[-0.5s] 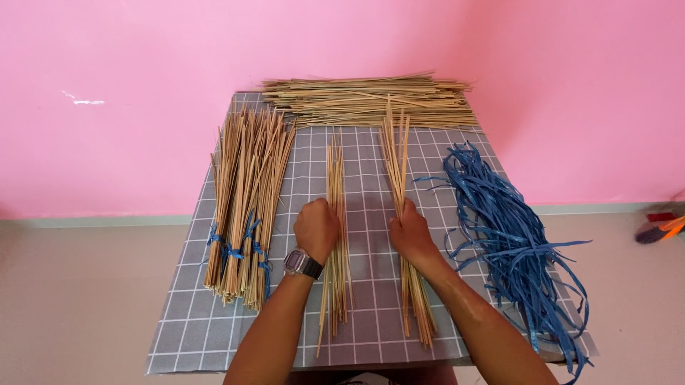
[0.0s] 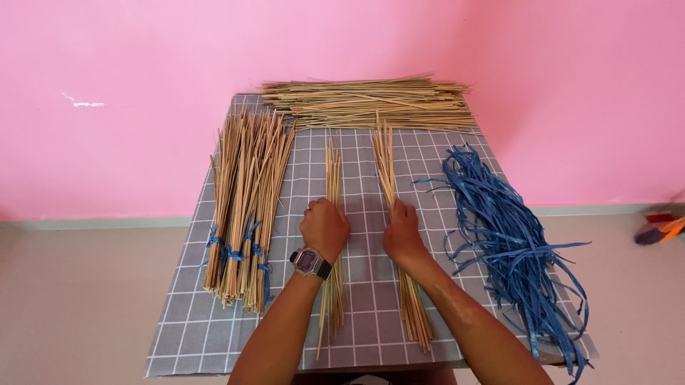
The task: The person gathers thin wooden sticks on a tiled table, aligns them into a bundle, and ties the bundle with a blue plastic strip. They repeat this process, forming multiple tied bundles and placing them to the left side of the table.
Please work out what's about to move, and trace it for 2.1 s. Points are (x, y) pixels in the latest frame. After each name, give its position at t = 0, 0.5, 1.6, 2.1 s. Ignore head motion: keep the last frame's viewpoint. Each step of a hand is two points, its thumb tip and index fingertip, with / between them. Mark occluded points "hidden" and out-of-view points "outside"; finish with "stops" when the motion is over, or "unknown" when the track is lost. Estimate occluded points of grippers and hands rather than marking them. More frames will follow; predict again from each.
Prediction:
pale greenish bunch of thin sticks: (333, 237) (325, 236) (323, 182) (305, 136)
left hand: (339, 211)/(326, 212) (323, 208)/(322, 212) (326, 178)/(334, 185) (313, 140)/(325, 135)
right hand: (391, 228)/(397, 202) (389, 228)/(397, 199) (382, 210)/(382, 191) (381, 210)/(380, 195)

